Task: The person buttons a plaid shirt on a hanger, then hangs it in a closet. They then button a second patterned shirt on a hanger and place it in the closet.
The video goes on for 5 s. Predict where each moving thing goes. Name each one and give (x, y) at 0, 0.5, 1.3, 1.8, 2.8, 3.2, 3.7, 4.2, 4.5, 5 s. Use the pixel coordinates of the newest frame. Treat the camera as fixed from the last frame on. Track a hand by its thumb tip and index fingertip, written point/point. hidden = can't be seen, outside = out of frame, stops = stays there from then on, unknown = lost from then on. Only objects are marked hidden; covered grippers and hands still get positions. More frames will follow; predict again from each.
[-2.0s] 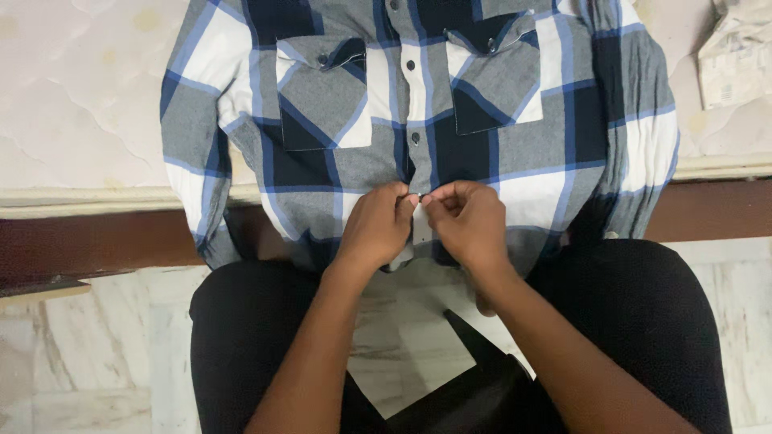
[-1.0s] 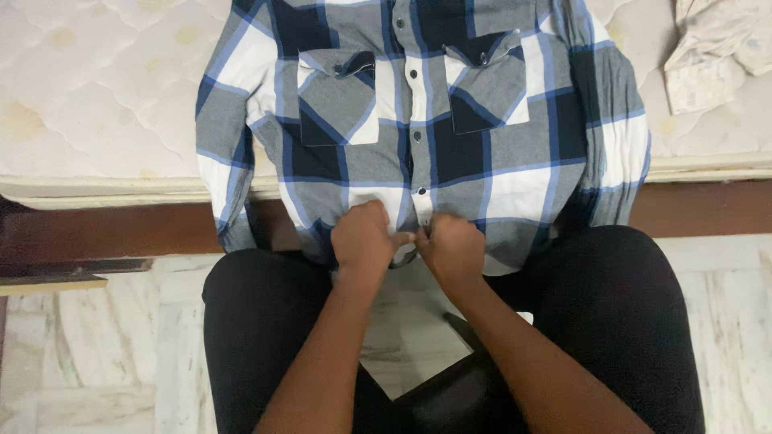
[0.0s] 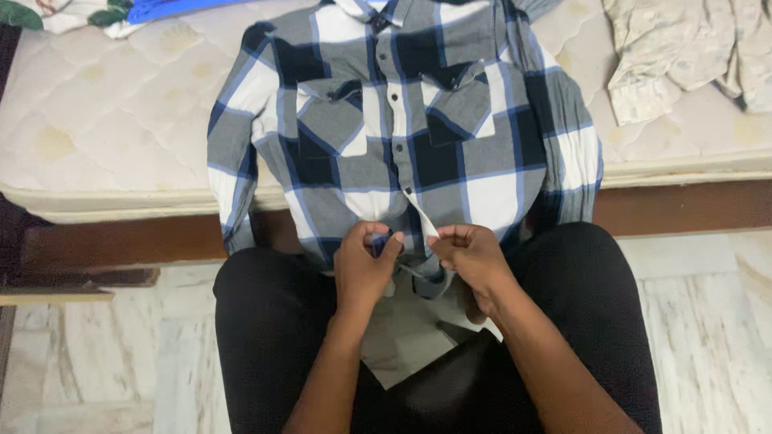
left hand: (394, 233)/(384, 230) (383, 249)/(384, 243) (411, 252)/(407, 249) (412, 253)/(411, 249) (420, 249)/(413, 245) (413, 243)/(410, 241) (414, 243)/(410, 242) (413, 241)/(406, 235) (409, 237)/(409, 233) (411, 229)/(416, 227)
right hand: (427, 242)/(427, 239) (428, 254)/(428, 250) (429, 254)/(425, 251) (427, 254)/(424, 250) (439, 258)/(423, 247) (427, 253)/(421, 247) (423, 243)/(427, 243) (425, 243)/(425, 245) (427, 245)/(424, 245) (415, 261)/(430, 242)

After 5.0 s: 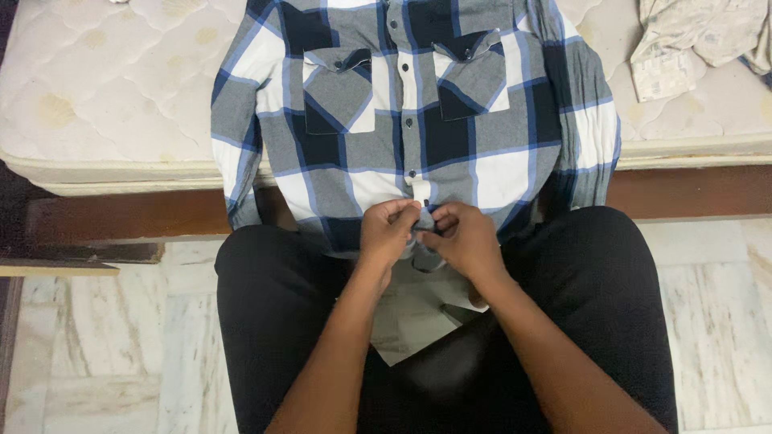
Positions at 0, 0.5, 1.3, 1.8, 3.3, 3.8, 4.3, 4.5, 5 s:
plaid shirt on a blue hanger: (409, 108) (410, 108) (409, 113) (407, 112) (408, 120) stops
left hand: (418, 205)/(422, 204) (406, 233)/(409, 231) (400, 237)/(398, 235) (390, 248)/(397, 242) (417, 263)/(412, 257) (419, 261)/(410, 252) (422, 258)/(416, 252) (424, 260)/(421, 253) (431, 257)/(423, 252)
right hand: (421, 239)/(437, 220) (440, 216)/(436, 214) (466, 246)/(465, 231) (447, 256)/(448, 250) (428, 265)/(425, 261) (435, 264)/(430, 257) (436, 268)/(431, 262) (434, 265)/(434, 262) (437, 265)/(439, 267)

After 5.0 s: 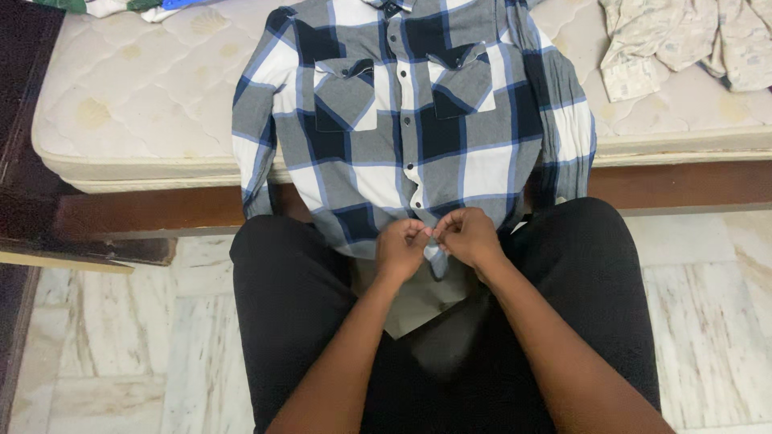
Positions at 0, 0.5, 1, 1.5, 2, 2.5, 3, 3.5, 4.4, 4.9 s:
plaid shirt on a blue hanger: (407, 111) (409, 113) (411, 112) (415, 120) (417, 122) (416, 123) (417, 121) (415, 109) stops
left hand: (430, 230)/(423, 227) (418, 223)/(422, 223) (408, 225)/(399, 229) (407, 204)/(404, 221) (409, 178)/(413, 201) (418, 177)/(407, 192) (433, 193)/(432, 195) (429, 200)/(431, 196) stops
right hand: (435, 235)/(438, 237) (418, 239)/(436, 223) (418, 225)/(435, 217) (420, 200)/(420, 198) (429, 182)/(434, 187) (436, 193)/(438, 191) (441, 193)/(440, 186) (435, 200)/(439, 187) stops

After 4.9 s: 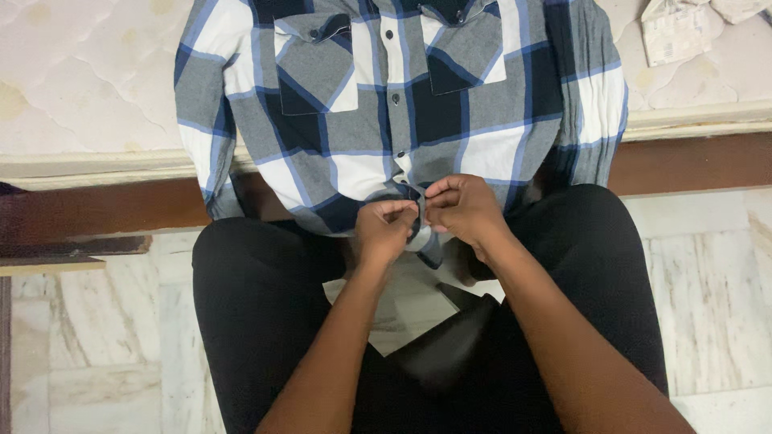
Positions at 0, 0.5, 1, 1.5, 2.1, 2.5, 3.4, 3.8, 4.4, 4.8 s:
plaid shirt on a blue hanger: (397, 89) (396, 89) (395, 91) (396, 91) (397, 91) (390, 55) (395, 79) (377, 38) outside outside
left hand: (415, 209)/(416, 205) (417, 208)/(411, 204) (413, 209)/(409, 206) (413, 208)/(411, 213) (414, 209)/(405, 207) (364, 144)/(352, 140) outside outside outside unknown
right hand: (426, 215)/(428, 198) (426, 215)/(426, 201) (423, 215)/(432, 198) (425, 208)/(442, 189) (426, 207)/(444, 181) (438, 155)/(439, 145) outside outside outside unknown

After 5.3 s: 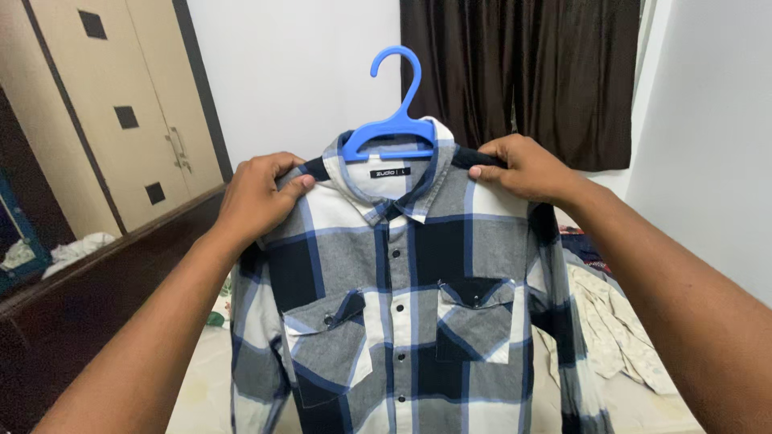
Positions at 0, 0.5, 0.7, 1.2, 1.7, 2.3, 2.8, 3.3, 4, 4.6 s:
plaid shirt on a blue hanger: (398, 311) (393, 301) (401, 299) (400, 298) (399, 293) (315, 255) outside hidden hidden hidden
left hand: (313, 180)/(307, 169) (288, 176)/(288, 168) (294, 135)/(292, 116) (343, 166)/(340, 150) (325, 181)/(321, 151) (200, 187)/(193, 190) outside unknown
right hand: (469, 176)/(477, 180) (463, 158)/(468, 165) (458, 158)/(463, 161) (448, 171)/(447, 153) (429, 156)/(419, 137) (404, 156)/(408, 160) (183, 172)/(196, 178) outside outside outside

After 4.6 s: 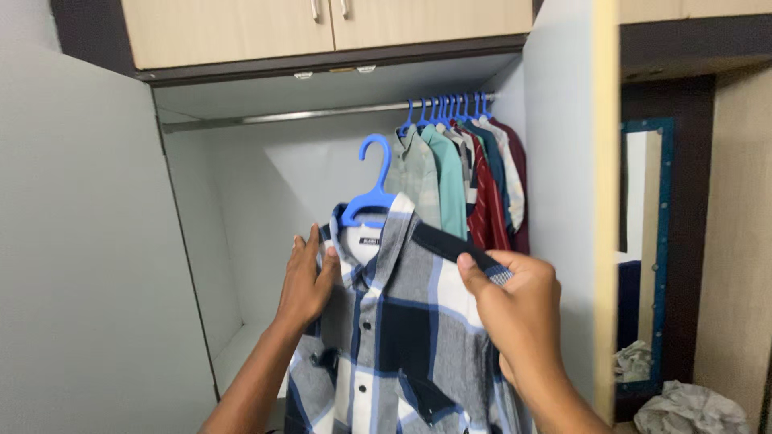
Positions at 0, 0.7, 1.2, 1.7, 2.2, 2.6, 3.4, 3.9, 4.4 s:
plaid shirt on a blue hanger: (388, 344) (348, 342) (337, 302) (323, 270) (328, 269) (325, 262) (342, 284) stops
left hand: (333, 251)/(311, 227) (340, 237)/(327, 216) (340, 221)/(330, 199) (365, 195)/(362, 180) (373, 197)/(369, 182) (362, 199)/(356, 180) (405, 232)/(396, 212) (449, 261)/(449, 234) (517, 258)/(529, 230)
right hand: (461, 256)/(465, 261) (417, 257)/(423, 262) (387, 238)/(394, 247) (395, 209)/(403, 213) (391, 198)/(401, 208) (377, 215)/(398, 222) (445, 225)/(470, 232) (488, 241)/(518, 237) (588, 251)/(628, 238)

